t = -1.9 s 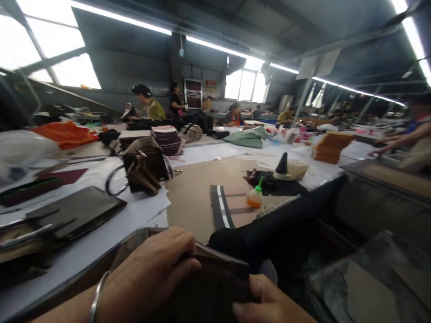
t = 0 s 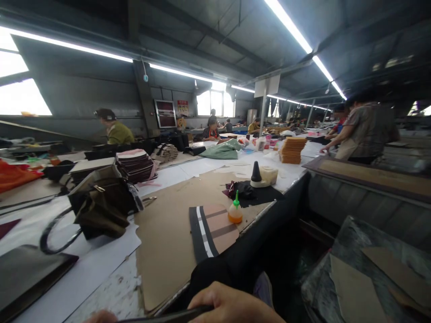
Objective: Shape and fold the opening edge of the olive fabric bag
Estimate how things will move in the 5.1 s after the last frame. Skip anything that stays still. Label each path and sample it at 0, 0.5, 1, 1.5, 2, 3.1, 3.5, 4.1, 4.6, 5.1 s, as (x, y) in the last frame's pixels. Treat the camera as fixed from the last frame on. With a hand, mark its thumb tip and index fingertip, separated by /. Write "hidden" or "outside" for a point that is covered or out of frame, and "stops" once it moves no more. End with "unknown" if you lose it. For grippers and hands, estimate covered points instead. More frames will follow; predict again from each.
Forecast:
olive fabric bag with zippered lining: (165, 319) outside outside outside outside outside outside outside outside outside
right hand: outside outside outside (219, 320)/(218, 317) (207, 309)/(205, 311) (209, 311)/outside (201, 304)/(198, 317) (202, 298)/(196, 311) (202, 298)/(195, 310) (200, 303)/(196, 312)

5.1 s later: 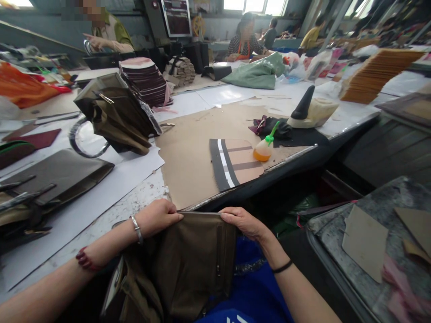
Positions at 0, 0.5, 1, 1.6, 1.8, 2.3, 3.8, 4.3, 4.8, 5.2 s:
olive fabric bag with zippered lining: (176, 267) (181, 265) (179, 265) (179, 260) (180, 260) (169, 261) (180, 268) (216, 261) (208, 253) (204, 251)
left hand: (183, 215)/(170, 223) (182, 215)/(171, 223) (181, 214)/(170, 222) (174, 214)/(166, 222) (173, 214)/(166, 223) (164, 222)/(156, 230) (155, 264)/(163, 229) (165, 268)/(177, 250) (189, 230)/(193, 231) (186, 231)/(189, 226)
right hand: (222, 216)/(217, 219) (221, 217)/(217, 218) (215, 216)/(219, 223) (202, 214)/(214, 218) (194, 216)/(206, 219) (177, 221)/(187, 221) (179, 213)/(188, 218) (244, 203)/(247, 213) (205, 221)/(209, 212) (200, 223)/(207, 226)

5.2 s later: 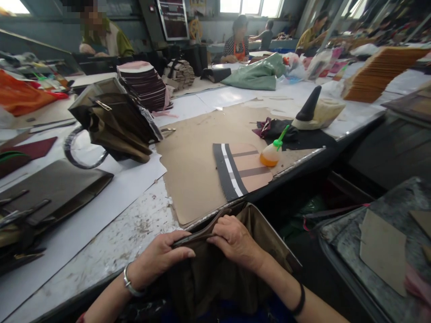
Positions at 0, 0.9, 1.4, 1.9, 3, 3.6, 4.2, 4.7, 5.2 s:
olive fabric bag with zippered lining: (215, 274) (213, 273) (214, 275) (215, 269) (216, 264) (216, 263) (214, 262) (212, 262) (211, 273)
left hand: (195, 252)/(197, 244) (195, 243)/(199, 242) (196, 244)/(197, 242) (195, 243)/(196, 238) (209, 237)/(210, 239) (215, 241)/(214, 242) (214, 242)/(213, 243) (210, 244)/(211, 245) (201, 244)/(204, 245)
right hand: (209, 239)/(217, 242) (207, 234)/(210, 235) (205, 233)/(209, 234) (211, 228)/(216, 228) (212, 222)/(213, 219) (222, 222)/(224, 216) (220, 217)/(220, 210) (218, 216)/(219, 212) (214, 230)/(216, 224)

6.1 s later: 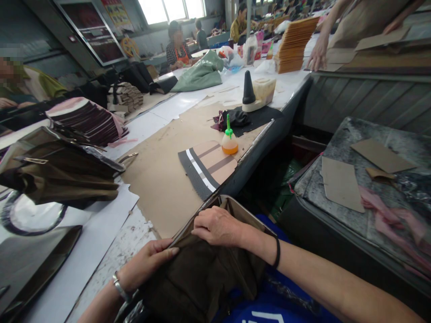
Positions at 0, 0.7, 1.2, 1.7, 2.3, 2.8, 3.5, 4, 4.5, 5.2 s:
left hand: (181, 252)/(189, 250) (183, 251)/(189, 252) (183, 252)/(190, 252) (184, 252)/(192, 250) (185, 254)/(192, 253) (200, 239)/(204, 233) (199, 236)/(202, 233) (200, 237)/(202, 236) stops
right hand: (194, 234)/(199, 233) (192, 227)/(199, 224) (191, 225)/(199, 222) (190, 225)/(195, 215) (190, 225)/(192, 219) (190, 227)/(193, 224) (198, 219)/(202, 218) stops

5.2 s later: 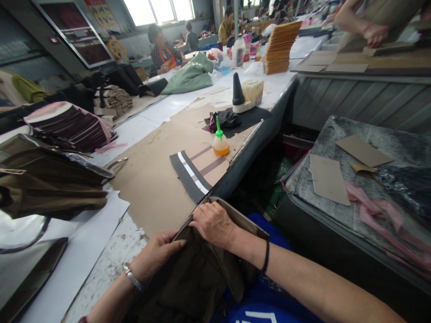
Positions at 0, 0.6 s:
right hand: (191, 224)/(197, 218) (189, 222)/(188, 217)

